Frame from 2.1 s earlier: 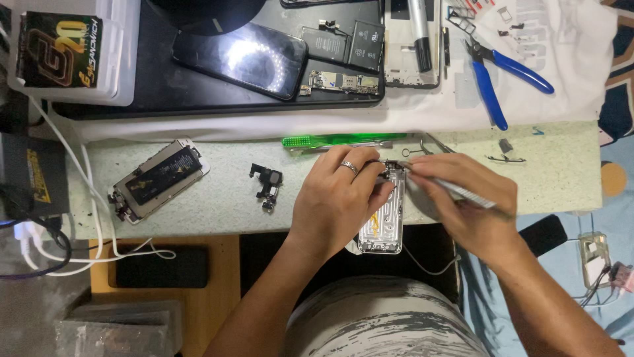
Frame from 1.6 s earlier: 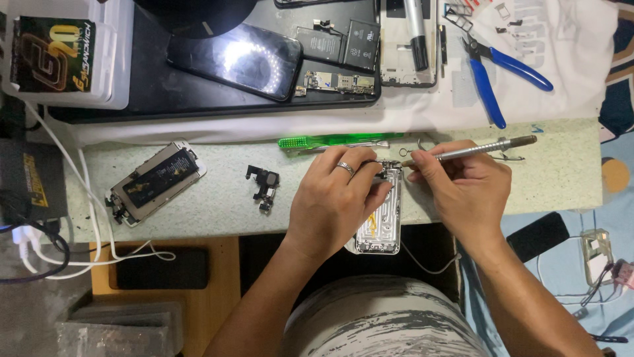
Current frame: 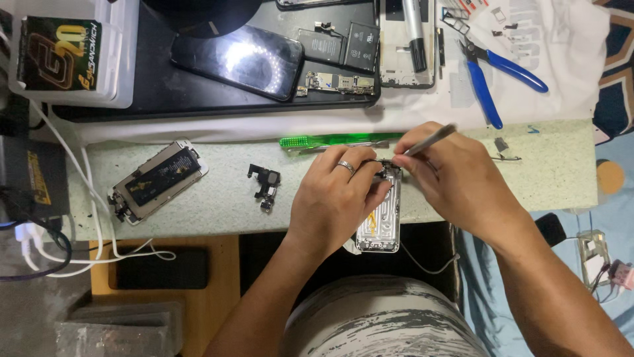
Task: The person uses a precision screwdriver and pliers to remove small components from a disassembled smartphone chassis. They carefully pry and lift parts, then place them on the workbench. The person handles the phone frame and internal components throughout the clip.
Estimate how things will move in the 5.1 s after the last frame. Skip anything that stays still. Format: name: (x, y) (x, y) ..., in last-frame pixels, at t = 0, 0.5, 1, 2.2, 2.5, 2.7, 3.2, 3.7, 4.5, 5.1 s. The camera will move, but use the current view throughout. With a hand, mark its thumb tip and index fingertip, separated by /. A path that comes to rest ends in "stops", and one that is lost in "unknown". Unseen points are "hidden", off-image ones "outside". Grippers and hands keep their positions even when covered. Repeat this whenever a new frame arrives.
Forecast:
slim silver precision tool: (424, 144) (458, 171) (463, 166) (404, 140) (432, 162) (453, 178) (463, 156) stops
right hand: (396, 162)/(400, 152) (417, 168)/(423, 157) (418, 163)/(421, 162) (387, 162)/(397, 151) (402, 184)/(390, 164) (417, 172)/(412, 158) (415, 156)/(423, 157) stops

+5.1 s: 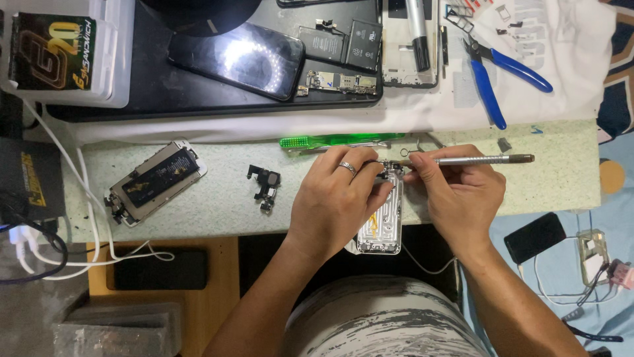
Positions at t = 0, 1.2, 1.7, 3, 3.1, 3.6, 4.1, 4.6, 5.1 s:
slim silver precision tool: (464, 161) (423, 186) (473, 162) (461, 152) (461, 147) (395, 166) (472, 148) (463, 152) (458, 153)
right hand: (417, 154)/(421, 157) (408, 188)/(392, 168) (422, 159)/(426, 158) (412, 152)/(418, 151) (409, 154)/(417, 152) (396, 173)/(393, 167) (418, 153)/(420, 152) (413, 152)/(416, 152) (407, 155)/(413, 151)

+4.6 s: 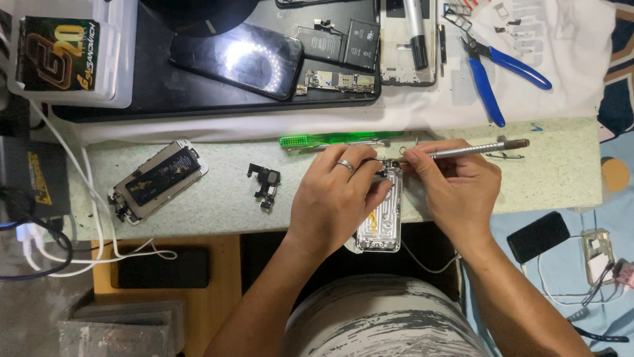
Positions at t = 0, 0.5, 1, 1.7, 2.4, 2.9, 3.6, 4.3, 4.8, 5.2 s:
slim silver precision tool: (462, 151) (456, 152) (401, 149) (466, 148) (460, 155) (449, 138) (474, 190) (439, 217) (486, 210) (482, 163)
left hand: (385, 183)/(376, 167) (384, 181)/(376, 168) (384, 183)/(376, 167) (385, 183)/(376, 168) (385, 182)/(375, 167) (382, 182)/(374, 168) (383, 184)/(374, 168) (382, 184)/(380, 170) (382, 182)/(381, 164) (384, 180)/(388, 160)
right hand: (412, 151)/(416, 151) (407, 154)/(412, 150) (389, 165)/(388, 150) (413, 152)/(417, 153) (408, 153)/(413, 152) (402, 157)/(404, 152) (418, 181)/(423, 167) (400, 196)/(403, 182) (437, 184)/(448, 172) (465, 182)/(474, 156)

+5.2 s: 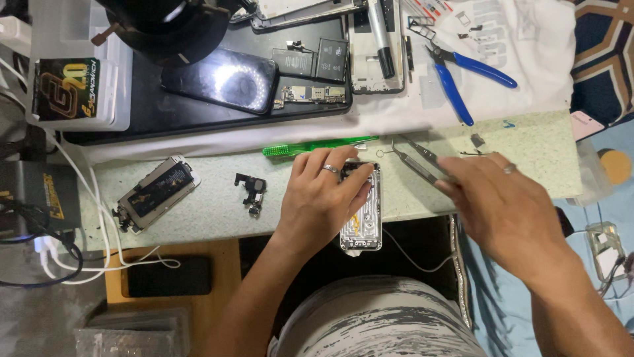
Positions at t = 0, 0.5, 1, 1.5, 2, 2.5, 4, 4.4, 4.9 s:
silver smartphone chassis: (362, 207) (362, 209) (368, 207) (378, 210) (363, 211) (348, 214) (348, 200) (340, 203) (339, 200)
metal tweezers: (418, 169) (418, 169) (418, 169) (418, 169) (418, 169) (418, 169) (384, 185) (382, 205) (440, 213)
left hand: (368, 186)/(368, 167) (365, 167)/(363, 169) (374, 157)/(356, 164) (369, 159)/(356, 164) (364, 157)/(360, 159) (366, 169)/(358, 172) (366, 201)/(349, 169) (350, 203)/(357, 201) (353, 212)/(359, 210)
right hand: (444, 184)/(446, 158) (445, 179)/(445, 163) (451, 178)/(456, 165) (417, 194)/(424, 183) (377, 235)/(387, 212) (350, 268)/(347, 255) (397, 197)/(399, 181) (401, 216)/(397, 200) (449, 218)/(444, 204)

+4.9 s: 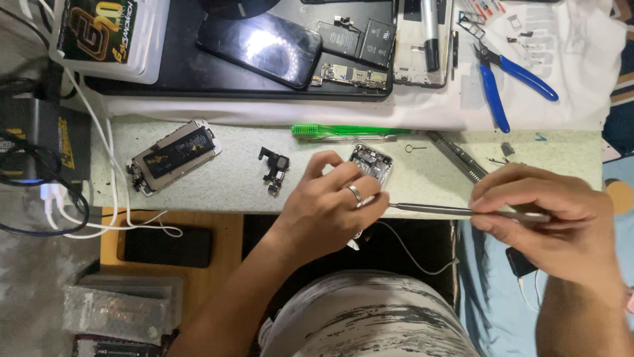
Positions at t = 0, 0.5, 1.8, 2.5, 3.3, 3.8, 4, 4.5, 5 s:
silver smartphone chassis: (363, 186) (364, 184) (376, 196) (386, 197) (395, 207) stops
metal tweezers: (468, 212) (477, 213) (426, 170) stops
blue-handled cutting pliers: (504, 74) (504, 74) (504, 74) (549, 70) (450, 205) (416, 207) (415, 206) stops
left hand: (376, 200)/(382, 199) (384, 210)/(387, 208) (373, 242)/(361, 193) (361, 239)/(373, 200) (383, 240)/(383, 208) (386, 227)/(388, 205) stops
right hand: (474, 218)/(471, 204) (433, 225)/(439, 208) (455, 152)/(473, 137) (542, 110)/(559, 106) (452, 239)/(452, 201) (409, 227)/(419, 186) (405, 218)/(418, 184) (405, 212)/(418, 181) (408, 210)/(419, 180)

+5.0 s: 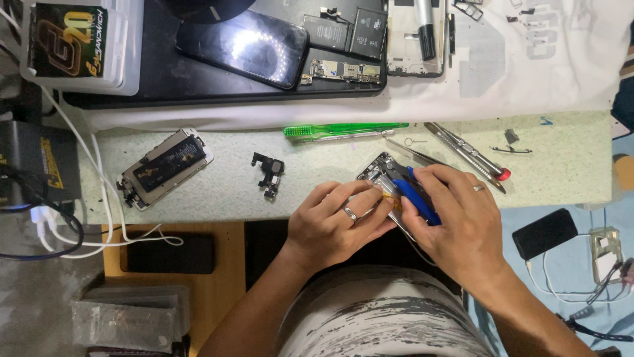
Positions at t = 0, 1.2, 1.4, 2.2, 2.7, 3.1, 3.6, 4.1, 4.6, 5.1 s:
right hand: (407, 202)/(417, 171) (409, 206)/(422, 184) (409, 206)/(426, 195) (406, 208)/(425, 195) (406, 207)/(420, 171) (407, 206)/(420, 171) (406, 206)/(420, 177) (411, 209)/(429, 193) (409, 207)/(425, 174) (409, 206)/(420, 170)

